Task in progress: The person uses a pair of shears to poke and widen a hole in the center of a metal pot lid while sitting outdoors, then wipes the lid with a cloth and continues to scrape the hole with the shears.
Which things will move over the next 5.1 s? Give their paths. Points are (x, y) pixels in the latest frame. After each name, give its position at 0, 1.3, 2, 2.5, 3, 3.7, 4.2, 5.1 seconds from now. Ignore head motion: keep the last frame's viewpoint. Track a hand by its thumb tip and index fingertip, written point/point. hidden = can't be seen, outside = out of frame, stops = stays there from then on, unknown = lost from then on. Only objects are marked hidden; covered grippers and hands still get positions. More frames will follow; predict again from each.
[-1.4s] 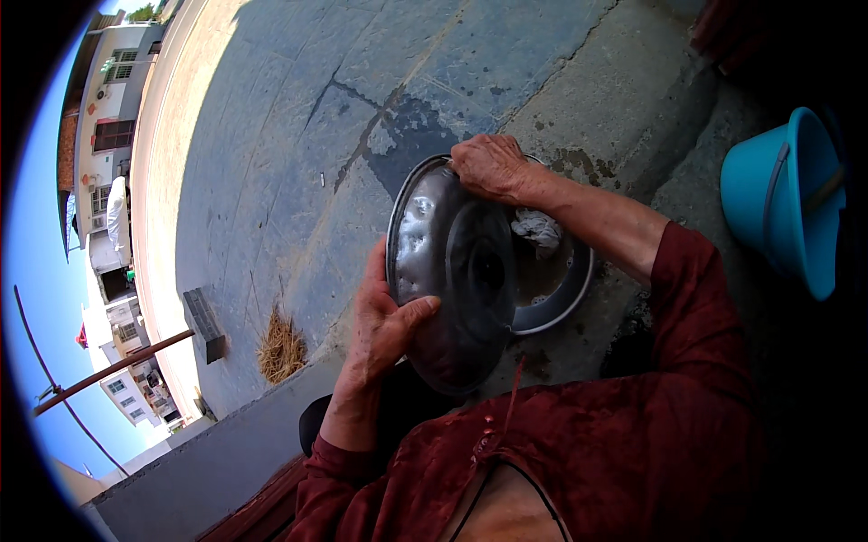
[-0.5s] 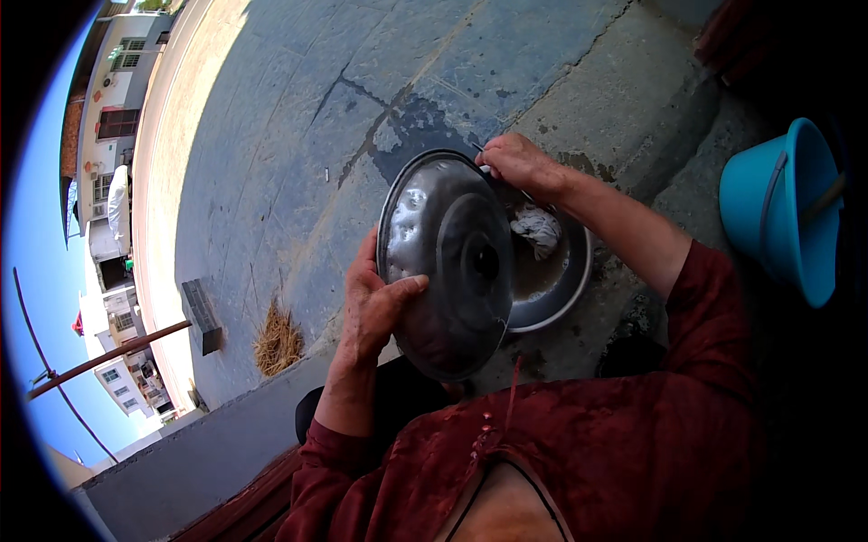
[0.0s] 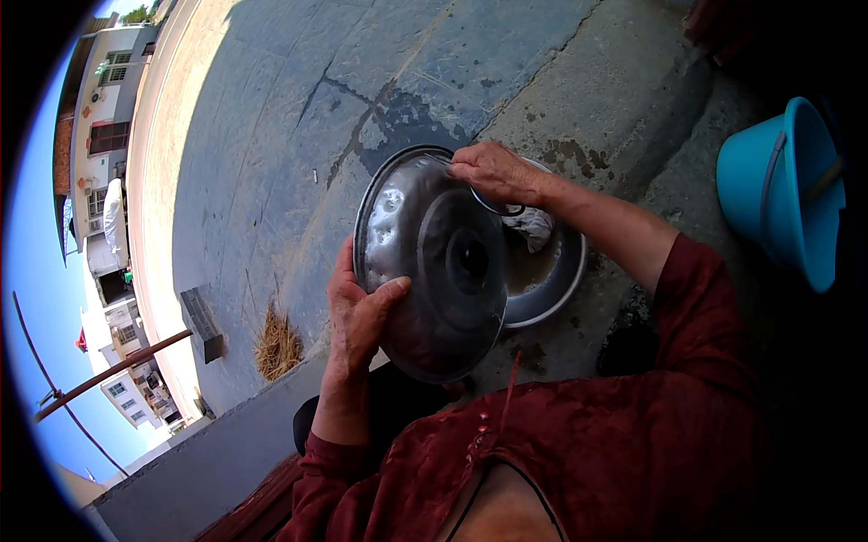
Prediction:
dented metal pot lid with black knob: (434, 263) (436, 282) (437, 271) (436, 270) (438, 273) (438, 293) (436, 274) (437, 274)
dark metal shears: (488, 194) (429, 241) (448, 180) (450, 176) (457, 183) (447, 269) (443, 193) (429, 214)
left hand: (408, 281)/(378, 225) (423, 292)/(382, 225) (421, 289)/(387, 232) (420, 292)/(385, 229) (427, 293)/(393, 230) (420, 292)/(387, 230) stops
right hand: (453, 166)/(457, 170) (415, 238)/(418, 230) (422, 177)/(441, 172) (428, 173)/(443, 170) (432, 170)/(441, 168) (415, 243)/(425, 233) (410, 183)/(424, 176) (389, 193)/(419, 179)

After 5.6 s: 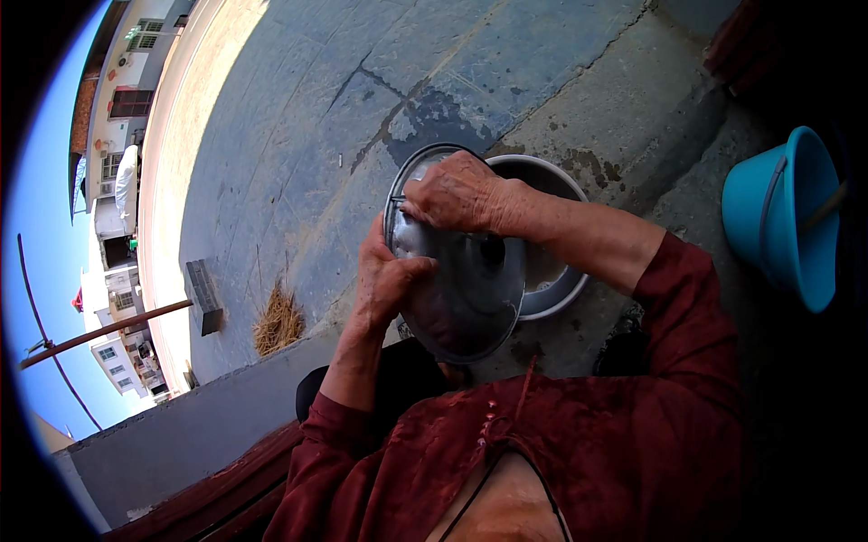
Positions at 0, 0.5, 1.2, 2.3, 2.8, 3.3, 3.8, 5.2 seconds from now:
dented metal pot lid with black knob: (457, 252) (459, 254) (456, 255) (458, 255) (462, 256) (460, 254) (464, 252) (456, 273)
dark metal shears: (448, 209) hidden hidden hidden (470, 202) (509, 187) (535, 177) (620, 196)
left hand: (434, 264)/(417, 217) (436, 261)/(420, 211) (430, 261)/(416, 218) (433, 258)/(421, 217) (437, 265)/(422, 220) (431, 263)/(417, 224) (433, 264)/(422, 223) (415, 278)/(399, 248)
right hand: (408, 210)/(430, 201) (427, 162)/(454, 158) (404, 213)/(427, 201) (413, 175)/(437, 170) (417, 184)/(433, 181) (407, 198)/(429, 189) (500, 153)/(511, 158) (534, 222)/(524, 213)

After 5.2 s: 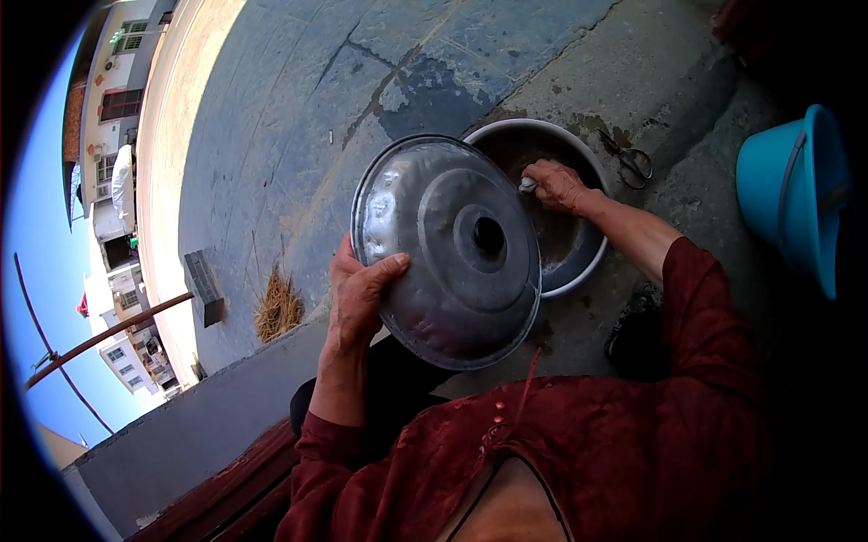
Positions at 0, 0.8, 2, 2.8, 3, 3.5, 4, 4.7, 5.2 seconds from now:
dented metal pot lid with black knob: (450, 249) (464, 240) (454, 209) (455, 234) (450, 235) (445, 240) (458, 257) (460, 266) (463, 244)
white wet cloth: (530, 184) (479, 121) (378, 262) (534, 175) (535, 183) (523, 186) (414, 202) (565, 223) (565, 223)
left hand: (404, 258)/(385, 225) (437, 271)/(413, 223) (407, 274)/(394, 238) (416, 273)/(398, 234) (406, 272)/(390, 238) (428, 277)/(407, 235) (453, 277)/(432, 229) (427, 271)/(429, 244) (448, 318)/(443, 293)
right hand: (534, 189)/(522, 180) (436, 114)/(441, 115) (399, 267)/(376, 250) (538, 181)/(539, 169) (552, 196)/(542, 180) (542, 188)/(530, 162) (439, 196)/(428, 174) (411, 205)/(390, 146) (405, 143)/(418, 135)

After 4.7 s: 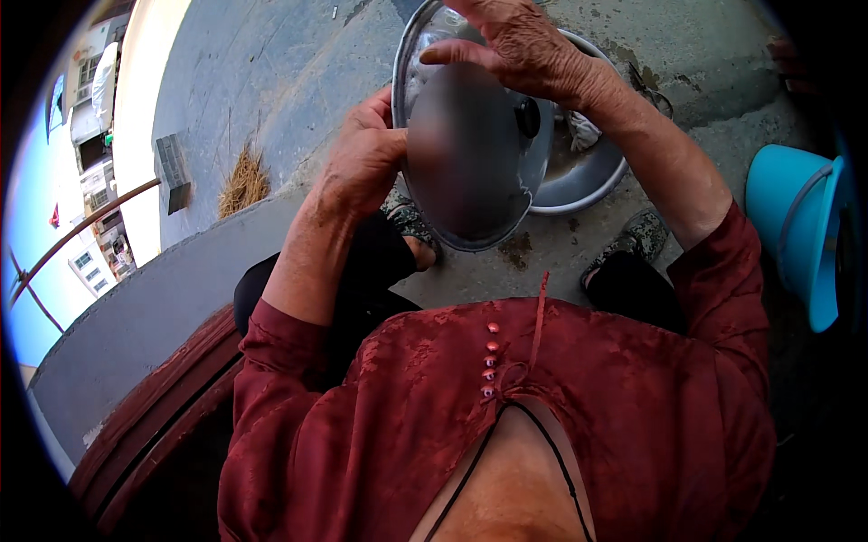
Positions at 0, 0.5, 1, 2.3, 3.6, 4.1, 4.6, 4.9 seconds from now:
dented metal pot lid with black knob: (475, 125) (479, 109) (477, 95) (512, 137) (502, 139) (497, 132) (436, 113) (451, 113)
white wet cloth: (582, 129) (582, 129) (582, 129) hidden hidden hidden (561, 135) (572, 117)
left hand: (438, 117)/(443, 97) (444, 185)/(443, 158) (397, 115)/(392, 100) (409, 135)/(406, 127) (368, 127)/(391, 121) (376, 126)/(397, 118) (376, 139)/(379, 118) (375, 143)/(378, 123)
right hand: (438, 44)/outside outside outside (556, 32)/(564, 52) (567, 40)/(567, 56) (571, 35)/(569, 51) (571, 145)/(566, 114) (569, 139)/(559, 118)

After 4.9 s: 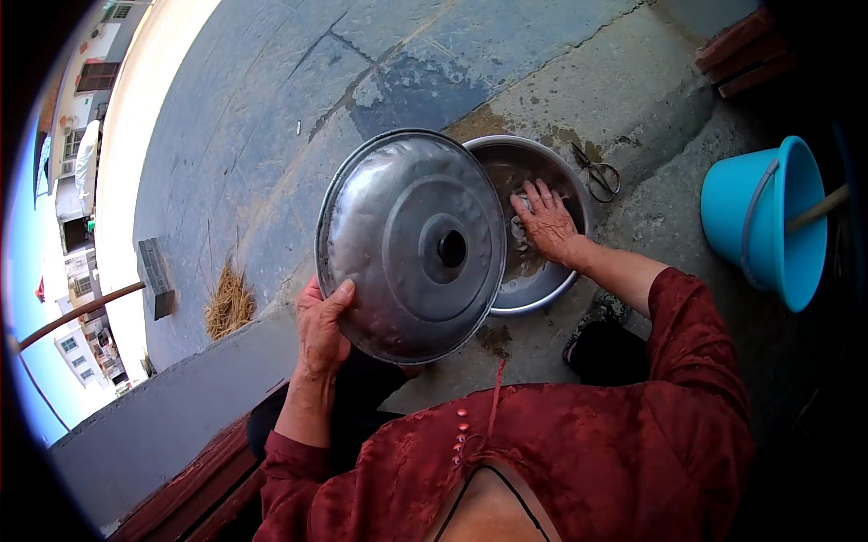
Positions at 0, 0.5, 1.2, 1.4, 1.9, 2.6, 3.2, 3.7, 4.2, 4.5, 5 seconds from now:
dented metal pot lid with black knob: (415, 245) (418, 246) (437, 254) (437, 263) (444, 252) (442, 248) (441, 249) (448, 252) (466, 252) (476, 232) (467, 206)
dark metal shears: (597, 173) (597, 173) (597, 173) (597, 173) (597, 173) (597, 173) (597, 171) (608, 210) (636, 185) (543, 224) (465, 245)
white wet cloth: (523, 217) (483, 202) (397, 148) (368, 184) (450, 151) (535, 247) stops
left hand: (353, 284)/(352, 262) (371, 281)/(361, 249) (421, 292)/(393, 249) (417, 295)/(392, 254) (420, 292)/(394, 249) (413, 289)/(395, 254) (419, 289)/(402, 253) (435, 290)/(418, 251) (468, 290)/(447, 259) (488, 286)/(463, 262) (488, 284)/(461, 263)
right hand: (526, 232)/(513, 214) (491, 201)/(480, 192) (404, 148)/(399, 130) (387, 206)/(377, 183) (454, 138)/(456, 129) (595, 167)/(601, 155) (595, 172)/(605, 168) (604, 204)/(614, 204) (634, 156)/(630, 157) (531, 185)/(532, 176) (459, 231)/(494, 221)

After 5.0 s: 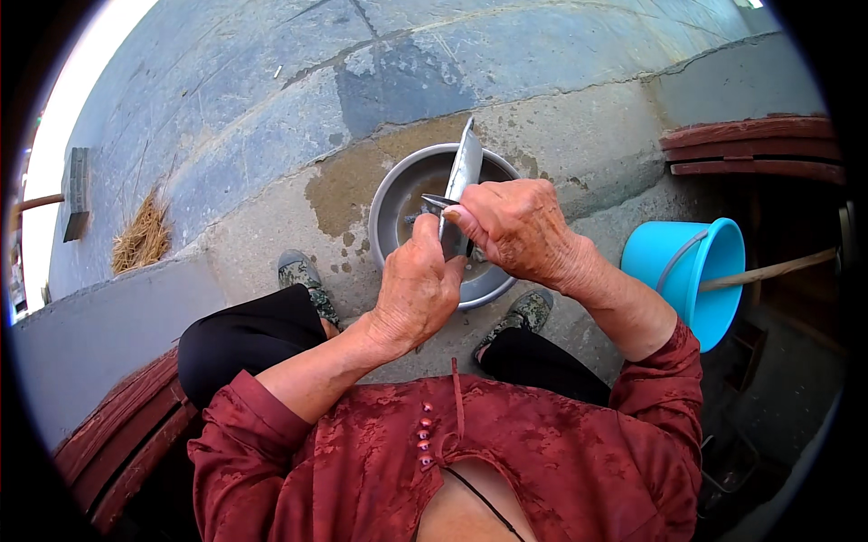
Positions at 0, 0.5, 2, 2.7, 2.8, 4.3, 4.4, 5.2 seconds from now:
dented metal pot lid with black knob: (460, 186) (451, 203) (437, 223) (435, 221) (434, 221) (430, 221) (423, 236) (433, 220)
dark metal shears: (468, 214) (489, 182) (527, 156) hidden hidden (474, 179) (460, 210) hidden
left hand: (457, 259)/(439, 234) (447, 257)/(429, 232) (423, 239)/(415, 210) (417, 232)/(409, 192) (415, 232)/(408, 192) stops
right hand: (456, 203)/(486, 204) (457, 199)/(482, 200) (443, 158)/(464, 161) (449, 163)/(451, 159) (449, 165)/(452, 161) (415, 171)/(434, 174) (404, 187)/(423, 187) (423, 153)/(434, 157)

